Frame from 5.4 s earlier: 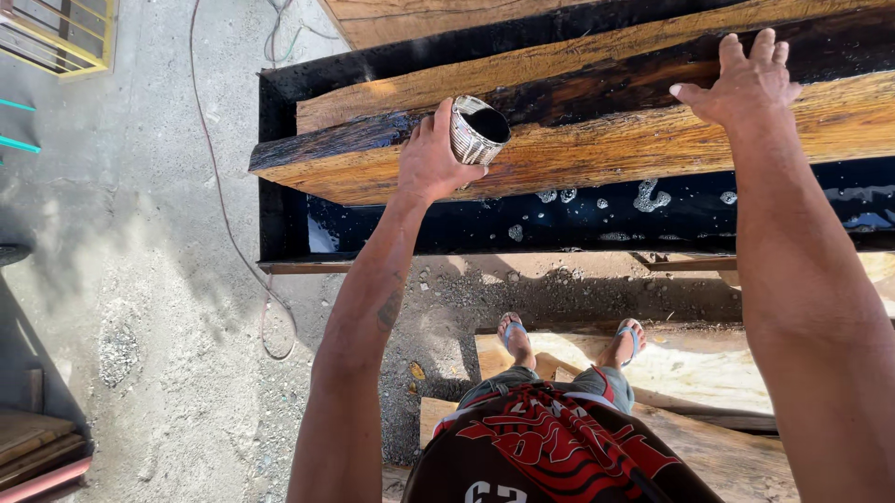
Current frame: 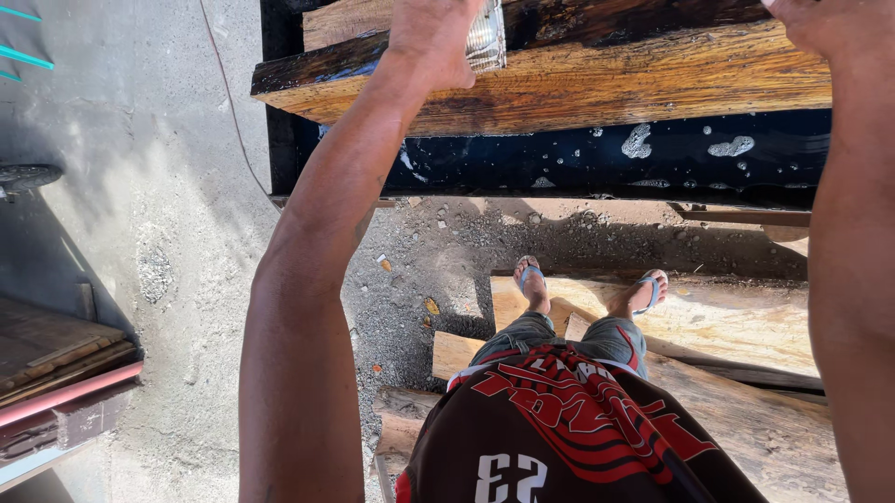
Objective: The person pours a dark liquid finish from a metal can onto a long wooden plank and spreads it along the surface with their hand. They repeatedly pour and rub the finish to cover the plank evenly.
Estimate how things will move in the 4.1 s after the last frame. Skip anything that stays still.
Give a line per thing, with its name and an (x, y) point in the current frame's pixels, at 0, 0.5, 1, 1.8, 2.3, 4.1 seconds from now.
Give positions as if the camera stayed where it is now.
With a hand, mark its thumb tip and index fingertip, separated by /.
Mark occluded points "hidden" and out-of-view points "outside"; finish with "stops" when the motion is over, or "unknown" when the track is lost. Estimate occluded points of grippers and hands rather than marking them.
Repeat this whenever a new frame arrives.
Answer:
ribbed metal can: hidden (499, 44) (502, 152) (739, 157) (736, 148) (563, 73)

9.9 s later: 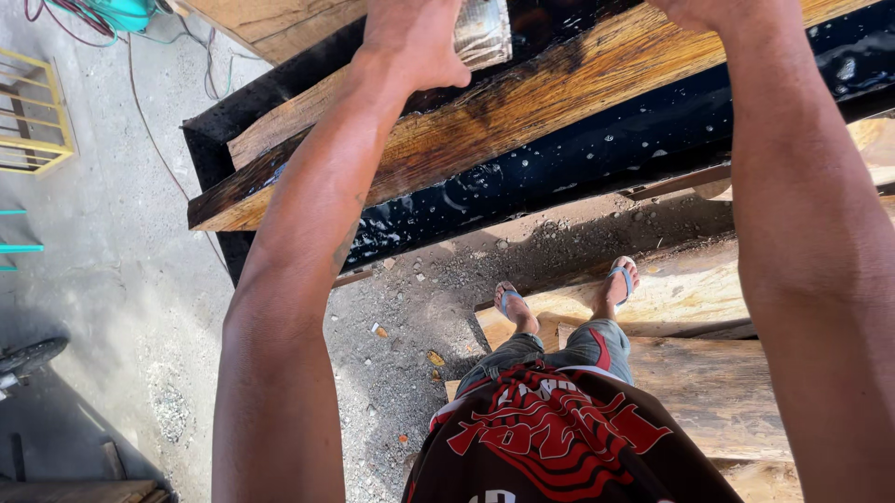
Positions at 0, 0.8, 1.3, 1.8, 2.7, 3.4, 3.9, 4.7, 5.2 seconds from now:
ribbed metal can: (482, 31) (434, 66) (534, 216) (672, 123) (694, 109) (663, 107) (502, 58) outside outside
left hand: (465, 80)/(460, 7) (422, 116)/outside (528, 256)/(509, 178) (461, 98)/(415, 54) (438, 136)/(408, 84) (441, 120)/(420, 67) (438, 112)/(431, 62) (448, 116)/(435, 63) (448, 116)/(434, 63)

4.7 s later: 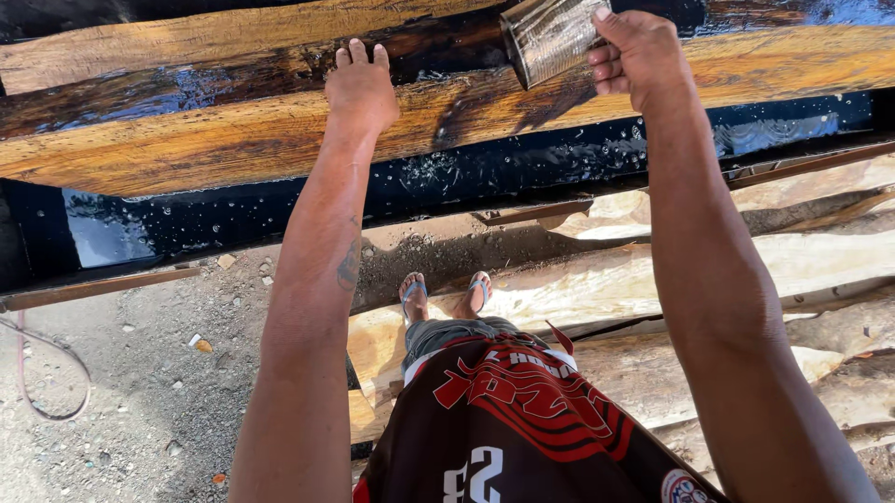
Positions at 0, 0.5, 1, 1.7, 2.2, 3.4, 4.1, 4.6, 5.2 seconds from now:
ribbed metal can: (554, 36) (561, 40) (619, 32) (672, 34) (717, 14) (662, 154) (563, 153) (609, 151) (673, 104)
left hand: (381, 100)/(376, 42) (378, 100)/(374, 43) (369, 93)/(369, 39) (357, 95)/(365, 39) (358, 102)/(362, 41) (463, 66)/(431, 18) (518, 52)/(485, 21) (503, 59)/(472, 23) (496, 60)/(466, 14)
right hand: (598, 13)/(599, 31) (605, 11)/(609, 28) outside/(668, 17) outside/(733, 17) outside/(783, 4) (692, 144)/(681, 157) (574, 143)/(569, 148) (611, 146)/(618, 154) (707, 105)/(704, 116)

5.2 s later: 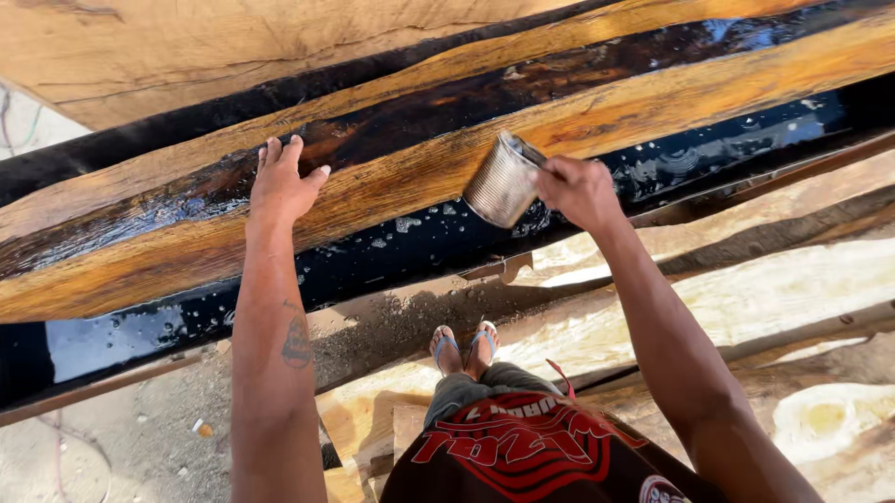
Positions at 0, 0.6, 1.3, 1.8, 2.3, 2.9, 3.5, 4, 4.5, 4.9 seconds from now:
ribbed metal can: (505, 180) (517, 96) (592, 75) (590, 90) (627, 66) (673, 69) (589, 210) (503, 211) (535, 200) (590, 199)
left hand: (327, 169)/(295, 135) (330, 171)/(299, 131) (328, 176)/(298, 136) (329, 175)/(294, 139) (413, 146)/(383, 122) (413, 144)/(380, 124) (409, 154)/(377, 125) (422, 164)/(390, 131) (418, 170)/(387, 136) (419, 166)/(380, 127)
right hand: (534, 177)/(542, 186) (555, 75)/(557, 90) (637, 40)/(640, 55) (633, 59)/(635, 82) (678, 46)/(670, 60) (738, 39)/(719, 58) (610, 203)/(606, 212) (510, 197)/(507, 202) (538, 188)/(540, 194) (595, 202)/(602, 202)

